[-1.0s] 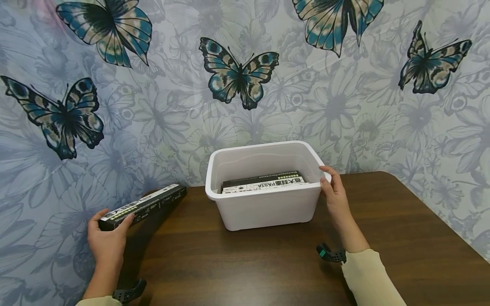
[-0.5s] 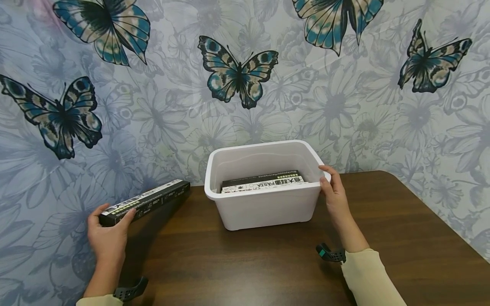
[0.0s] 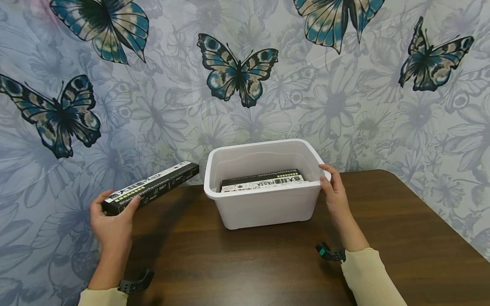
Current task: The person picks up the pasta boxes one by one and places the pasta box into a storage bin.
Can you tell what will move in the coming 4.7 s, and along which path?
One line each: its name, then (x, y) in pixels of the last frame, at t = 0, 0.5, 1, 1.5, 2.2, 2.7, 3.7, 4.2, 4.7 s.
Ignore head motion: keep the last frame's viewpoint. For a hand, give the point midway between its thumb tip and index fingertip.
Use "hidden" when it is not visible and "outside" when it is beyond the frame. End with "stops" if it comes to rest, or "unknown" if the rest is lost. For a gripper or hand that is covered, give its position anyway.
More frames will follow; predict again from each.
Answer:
black and white pasta box: (153, 186) (160, 175) (167, 171) (189, 172) (202, 166) (215, 164) (243, 168) (251, 166) (262, 174)
left hand: (122, 194) (126, 185) (129, 183) (150, 181) (160, 173) (174, 162) (208, 157) (217, 155) (220, 156)

